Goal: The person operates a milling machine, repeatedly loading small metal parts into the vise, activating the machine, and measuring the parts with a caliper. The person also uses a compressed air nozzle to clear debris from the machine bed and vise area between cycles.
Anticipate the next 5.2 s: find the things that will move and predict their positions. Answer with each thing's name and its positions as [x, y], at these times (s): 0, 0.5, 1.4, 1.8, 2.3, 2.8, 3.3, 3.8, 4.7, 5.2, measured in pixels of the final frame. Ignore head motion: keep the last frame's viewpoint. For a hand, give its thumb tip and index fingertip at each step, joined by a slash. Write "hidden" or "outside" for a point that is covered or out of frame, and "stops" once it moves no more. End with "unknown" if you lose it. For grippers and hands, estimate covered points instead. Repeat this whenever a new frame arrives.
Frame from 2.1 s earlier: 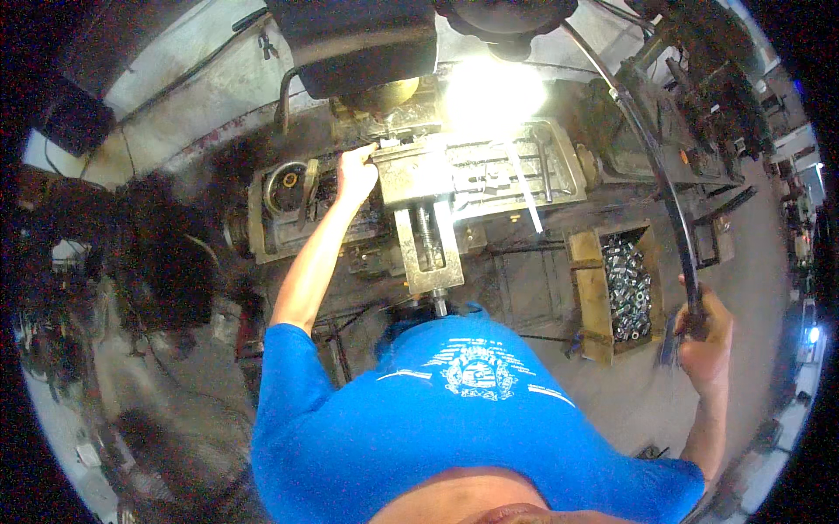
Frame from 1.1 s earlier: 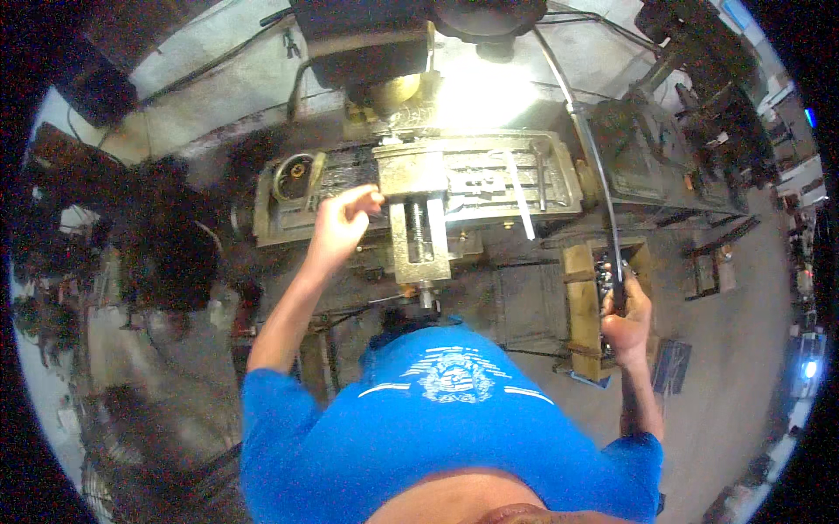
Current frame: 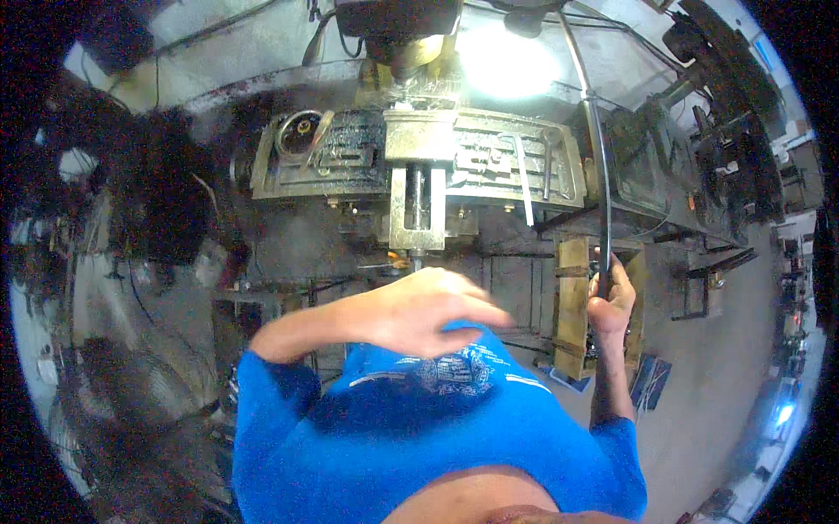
long black feed lever: [598, 141] [590, 144] [576, 139] [566, 120] [542, 112] [630, 78] hidden hidden hidden hidden
small metal part: [402, 107] [402, 107] [402, 107] [402, 107] [402, 107] [402, 107] [401, 107] [411, 161] [541, 269] [550, 286]
left hand: [473, 334]/[501, 320] [425, 304]/[435, 286] [348, 328]/[347, 320] [342, 297]/[345, 290] [342, 220]/[346, 219] [388, 108]/[389, 114] [388, 107]/[390, 109] [397, 166]/[402, 162] [512, 277]/[508, 271] [516, 278]/[510, 276]
right hand: [587, 293]/[596, 251] [582, 288]/[591, 247] [568, 281]/[580, 238] [558, 268]/[570, 232] [532, 212]/[543, 197] [714, 440]/[743, 389] [650, 367]/[659, 333] [502, 287]/[498, 252] [504, 315]/[506, 282] [512, 326]/[515, 302]

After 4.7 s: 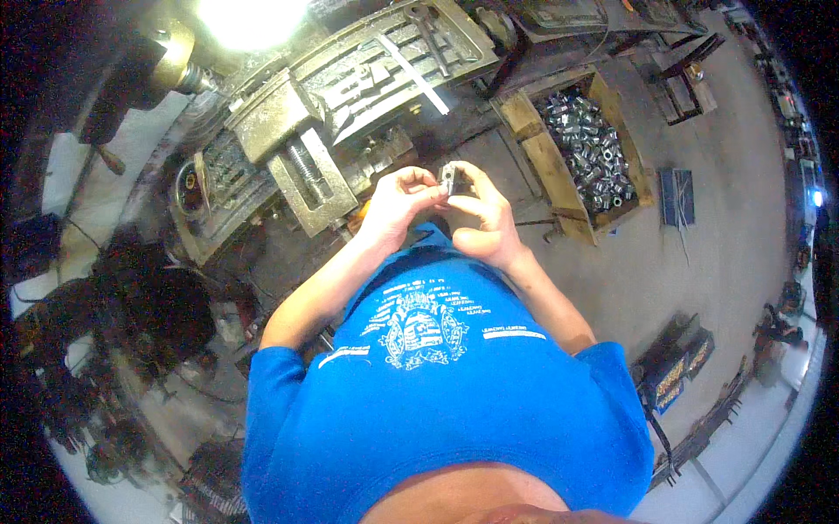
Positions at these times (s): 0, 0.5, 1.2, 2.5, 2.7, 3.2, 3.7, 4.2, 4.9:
small metal part: [450, 179] [472, 192] hidden hidden hidden hidden hidden hidden hidden
small metal part: hidden hidden hidden hidden [299, 368] [247, 279] [291, 198] [270, 180] [222, 130]
left hand: [444, 190]/[438, 185] [453, 185]/[446, 186] [310, 266]/[305, 242] [322, 371]/[319, 371] [305, 363]/[304, 366] [248, 277]/[252, 269] [293, 188]/[303, 186] [275, 174]/[288, 176] [219, 128]/[227, 123]
right hand: [461, 234]/[443, 198] [478, 239]/[466, 213] [538, 184]/[538, 145] [478, 186]/[461, 173] [480, 182]/[464, 169] [404, 229]/[361, 201] [362, 215]/[307, 173] [332, 230]/[296, 196] [430, 172]/[404, 136]

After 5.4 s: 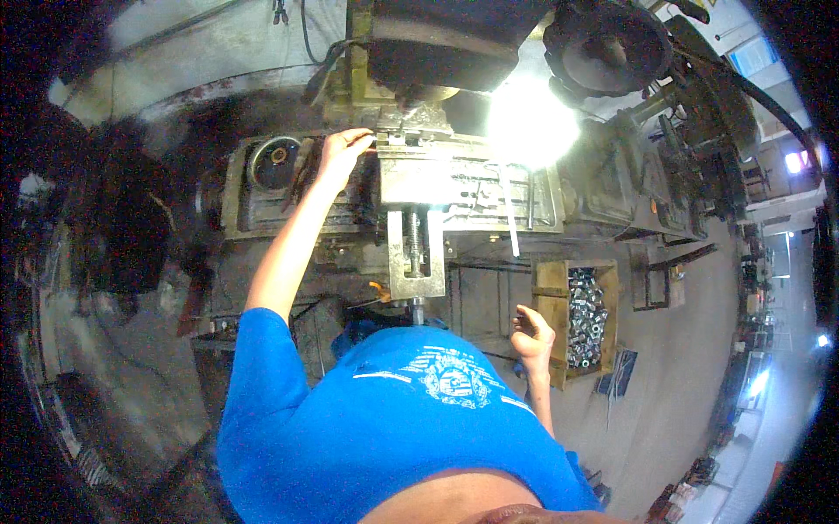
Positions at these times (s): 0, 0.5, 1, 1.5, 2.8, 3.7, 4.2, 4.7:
long black feed lever: [771, 106] [771, 106] [771, 106] [771, 106] [771, 106] [771, 106] [771, 106] [700, 149]
small metal part: [383, 139] [395, 139] [397, 140] [394, 138] [396, 139] stops
wooden-handled brush: [304, 162] [304, 162] [304, 162] [304, 162] [372, 146] [305, 163] stops
left hand: [371, 137]/[373, 133] [373, 141]/[376, 137] [378, 139]/[379, 137] [377, 138]/[374, 139] [354, 157]/[352, 147] [320, 180]/[323, 158] [370, 163]/[381, 132] [379, 155]/[388, 136]
right hand: [519, 333]/[520, 308] [511, 338]/[513, 315] [508, 338]/[510, 314] [514, 339]/[516, 316] [516, 345]/[516, 322] [616, 319]/[626, 285] unknown

